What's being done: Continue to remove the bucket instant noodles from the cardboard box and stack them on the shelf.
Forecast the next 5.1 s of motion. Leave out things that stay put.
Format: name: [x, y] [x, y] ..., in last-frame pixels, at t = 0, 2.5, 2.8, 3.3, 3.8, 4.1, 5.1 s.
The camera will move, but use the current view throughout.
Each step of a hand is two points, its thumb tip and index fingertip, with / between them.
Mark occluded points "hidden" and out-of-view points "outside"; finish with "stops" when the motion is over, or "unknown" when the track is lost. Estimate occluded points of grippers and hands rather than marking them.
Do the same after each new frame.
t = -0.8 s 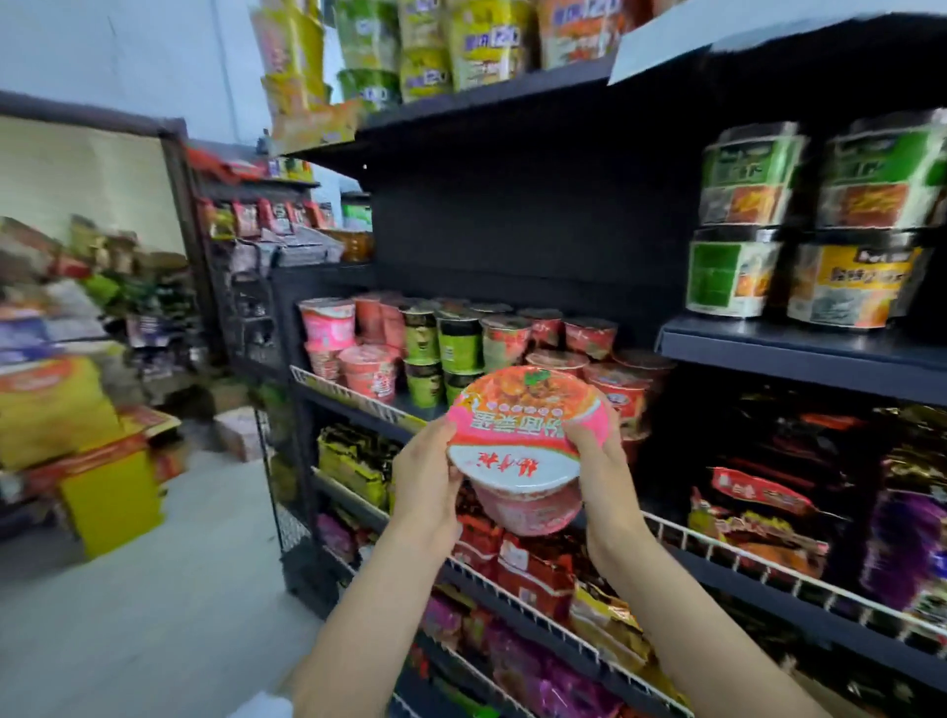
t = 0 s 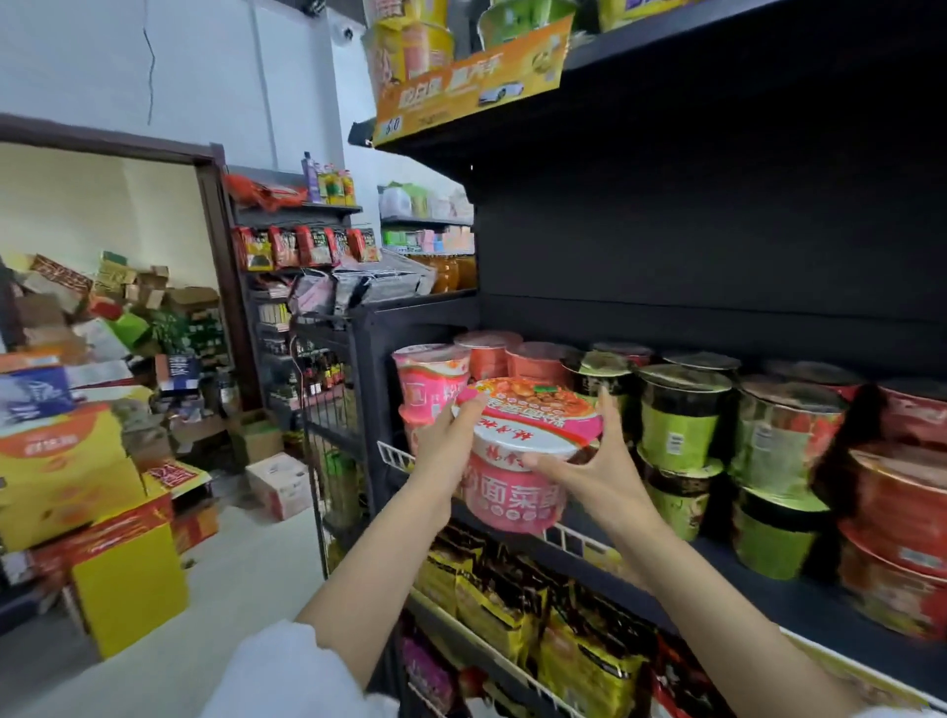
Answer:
pink noodle bucket with white-edged lid: [521, 452] [527, 417] stops
coral-red noodle bucket: hidden [463, 380] [465, 379] [462, 379] [459, 380] [440, 383] [440, 383]
coral-red noodle bucket: [419, 429] [419, 429] [419, 429] [419, 429] [419, 429] [425, 438] [440, 442]
right hand: [520, 459]/[576, 386] [490, 347]/[481, 342] [486, 346]/[480, 341] [493, 350]/[476, 342] [479, 352]/[467, 339] [442, 358]/[440, 342] [422, 365]/[416, 352]

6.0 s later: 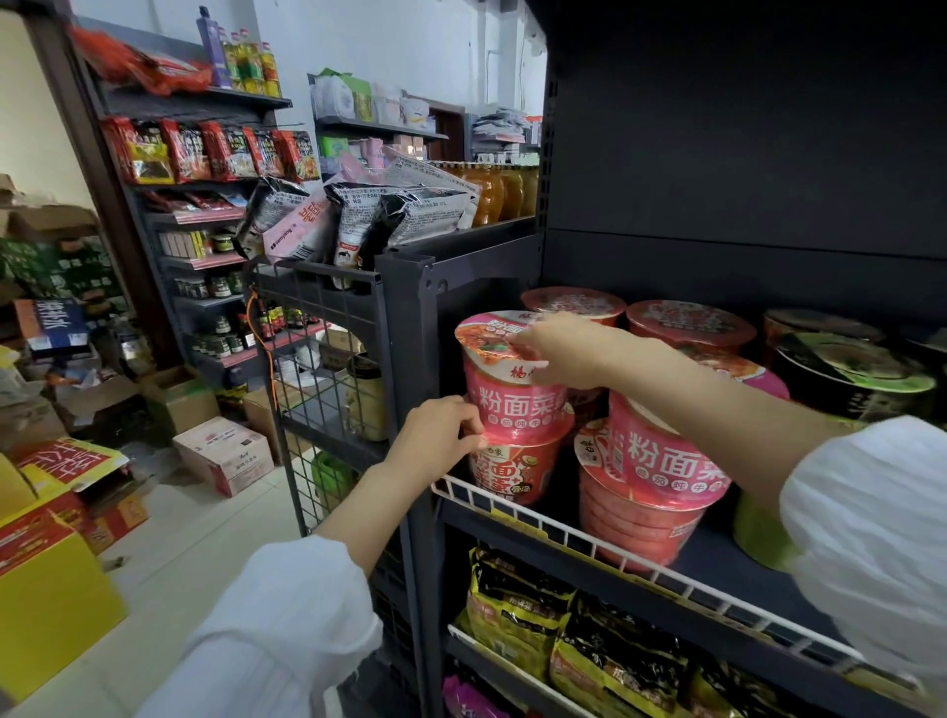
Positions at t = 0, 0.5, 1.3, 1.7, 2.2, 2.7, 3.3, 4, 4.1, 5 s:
pink noodle bucket with white-edged lid: [681, 437] [681, 437] [652, 424] [632, 421] [608, 434] [609, 433] [596, 433] [599, 433] [597, 434] [619, 421]
coral-red noodle bucket: [690, 327] [690, 327] [690, 327] [722, 349] [701, 356] [704, 354] [702, 352] [705, 356] [703, 359] [717, 344]
left hand: [486, 438]/[479, 433] [499, 436]/[492, 428] [645, 415]/[654, 366] [703, 404]/[656, 354] [741, 396]/[702, 352] [751, 389]/[708, 357] [693, 356]/[649, 342] [695, 355]/[649, 342] [694, 356]/[648, 343] [619, 372]/[640, 362]
right hand: [531, 371]/[519, 346] [515, 374]/[509, 332] [707, 366]/[664, 363] [770, 319]/[727, 321] [690, 354]/[683, 340] [703, 347]/[693, 341] [712, 345]/[679, 334] [647, 324]/[672, 332] [653, 336]/[664, 344] [718, 368]/[681, 356]

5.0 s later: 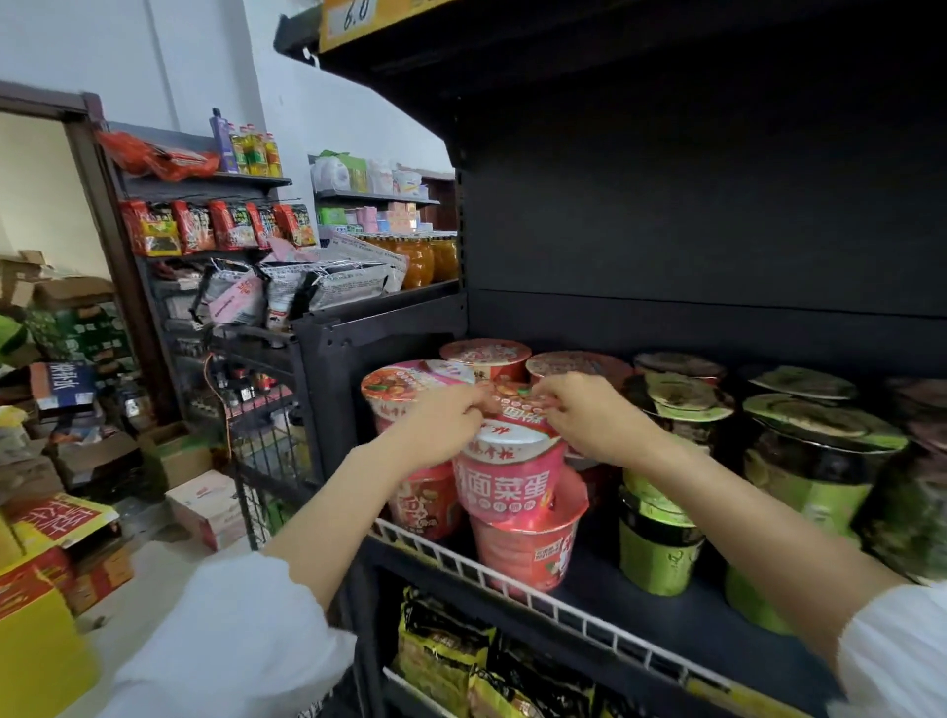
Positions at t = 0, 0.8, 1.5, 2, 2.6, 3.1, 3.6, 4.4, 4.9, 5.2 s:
coral-red noodle bucket: [530, 542] [510, 542] [516, 544] [519, 544] [515, 539] [527, 542] stops
green and black noodle cup: [673, 422] [673, 422] [673, 422] [673, 422] [673, 422] [673, 422] [674, 445] [658, 461] [640, 470] [635, 475]
green and black noodle cup: [660, 545] [660, 545] [660, 545] [660, 545] [660, 545] [660, 545] [654, 548] [634, 581] [633, 585] [623, 590]
left hand: [473, 411]/[499, 402] [494, 450]/[499, 399] [515, 447]/[517, 396] [513, 451]/[518, 408] [508, 441]/[510, 419] [601, 448]/[616, 412] [675, 439]/[683, 381] [648, 431]/[665, 407] [572, 427]/[632, 415] [579, 431]/[625, 415]
right hand: [551, 405]/[532, 396] [543, 540]/[549, 510] [549, 532]/[560, 508] [547, 548]/[569, 522] [519, 530]/[541, 508] [668, 514]/[673, 479] [697, 533]/[684, 504] [626, 599]/[640, 587] [647, 567]/[665, 535] [629, 563]/[657, 551]

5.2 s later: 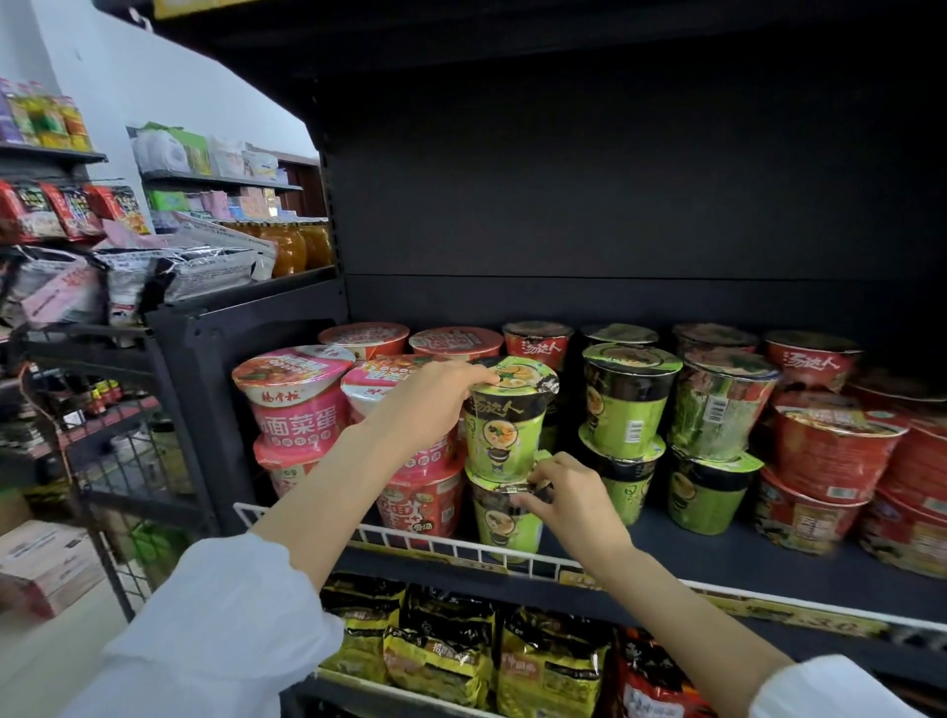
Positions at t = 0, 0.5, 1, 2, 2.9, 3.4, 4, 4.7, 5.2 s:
red noodle cup with dark lid: [537, 346] [537, 346] [537, 346] [540, 354] [561, 378] [569, 378] [571, 378] [557, 370] [557, 370]
green and black noodle cup: [549, 425] [549, 425] [548, 418] [546, 406] [569, 453] [567, 457] [559, 458] [544, 444] [544, 444]
green and black noodle cup: [621, 481] [621, 481] [621, 481] [621, 481] [621, 481] [621, 481] [621, 481] [628, 485] [623, 505]
left hand: [459, 388]/[495, 370] [552, 366]/[526, 347] [576, 396]/[583, 380] [567, 391]/[557, 394] [550, 436]/[552, 425] [553, 439]/[553, 426] [545, 448]/[544, 444] [657, 467]/[587, 414] [657, 490]/[597, 448]
right hand: [509, 491]/[530, 479] [599, 351]/[589, 343] [631, 407]/[597, 352] [562, 339]/[537, 328] [566, 367]/[540, 340] [580, 369]/[559, 346] [571, 340]/[587, 349] [624, 368]/[611, 342] [645, 394]/[614, 357]

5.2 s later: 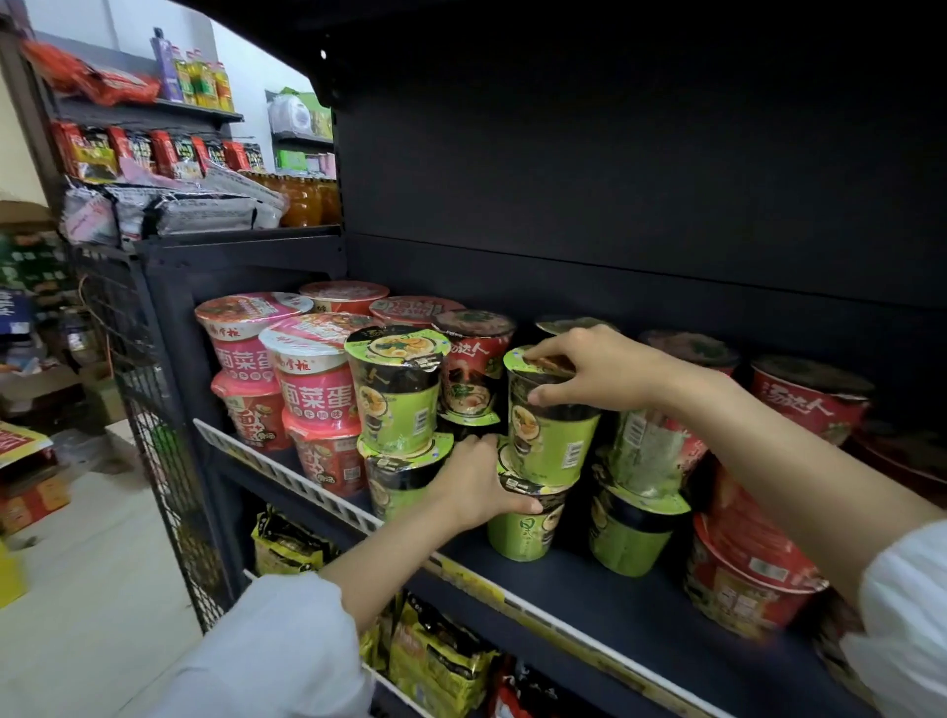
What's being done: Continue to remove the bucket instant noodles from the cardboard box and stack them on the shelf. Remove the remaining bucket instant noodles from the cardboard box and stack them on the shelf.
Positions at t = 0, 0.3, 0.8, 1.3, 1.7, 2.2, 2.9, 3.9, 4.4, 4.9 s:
green and black noodle cup: [552, 417] [526, 439] [520, 442] [524, 446] [503, 436] [486, 430] [492, 424] stops
green and black noodle cup: [527, 514] [504, 535] [500, 542] [482, 530] [481, 533] [479, 529] [466, 514] stops
green and black noodle cup: [570, 329] [570, 329] [570, 329] [570, 329] [570, 329] [570, 329] [570, 329] [575, 356] [579, 382] [601, 395]
green and black noodle cup: hidden hidden hidden hidden hidden hidden hidden [570, 427] [565, 464] [594, 491]
left hand: [543, 505]/[507, 446] [510, 532]/[480, 477] [541, 523]/[466, 456] [466, 513]/[478, 479] [461, 515]/[466, 489] [471, 508]/[444, 475] [584, 482]/[594, 452] [580, 404]/[580, 410] [570, 439]/[581, 439] [563, 452]/[569, 451]
right hand: [521, 393]/[519, 348] [500, 412]/[487, 361] [470, 408]/[482, 372] [502, 409]/[480, 370] [478, 435]/[464, 375] [472, 431]/[464, 361] [594, 355]/[590, 336] [580, 351]/[559, 323] [559, 358]/[559, 351] [567, 363]/[571, 329]

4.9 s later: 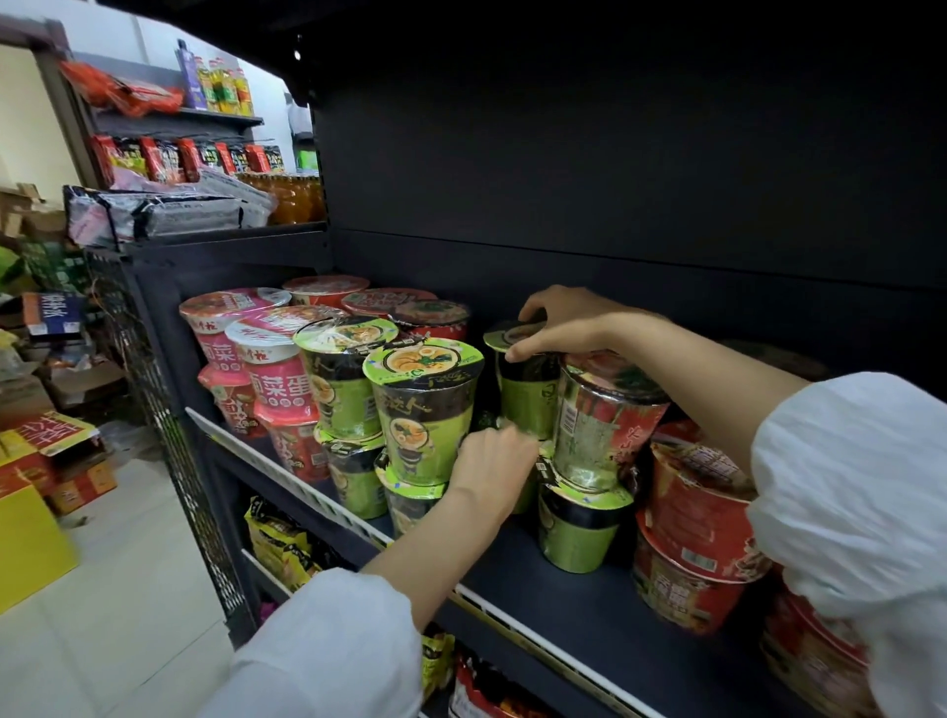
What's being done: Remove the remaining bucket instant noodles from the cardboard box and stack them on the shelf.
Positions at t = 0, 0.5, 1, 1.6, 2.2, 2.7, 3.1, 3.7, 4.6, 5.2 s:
green and black noodle cup: [528, 380] [527, 381] [525, 381] [508, 372] [500, 375] stops
green and black noodle cup: [525, 477] [524, 481] [517, 486] [508, 479] [497, 460] [497, 466] [491, 463] [484, 458] stops
shiny red and green noodle cup: [605, 422] [605, 422] [605, 422] [605, 422] [605, 422] [605, 422] [592, 423] [597, 447] [569, 474] [537, 456]
green and black noodle cup: [579, 523] [579, 523] [579, 523] [579, 523] [579, 523] [579, 523] [575, 532] [574, 549] [544, 578] [518, 569]
left hand: [499, 437]/[512, 438] [483, 443]/[503, 433] [492, 440]/[504, 438] [498, 433]/[514, 429] [491, 439]/[509, 441] [478, 446]/[501, 442] [536, 462]/[530, 438] [579, 531]/[537, 499] [495, 534]/[509, 528] [479, 521]/[486, 529]
right hand: [500, 350]/[517, 316] [507, 352]/[519, 298] [503, 351]/[525, 314] [474, 353]/[524, 335] [471, 360]/[520, 345] [472, 360]/[531, 346] [537, 364]/[554, 320] [541, 396]/[578, 363] [516, 420]/[571, 387] [496, 440]/[569, 371]

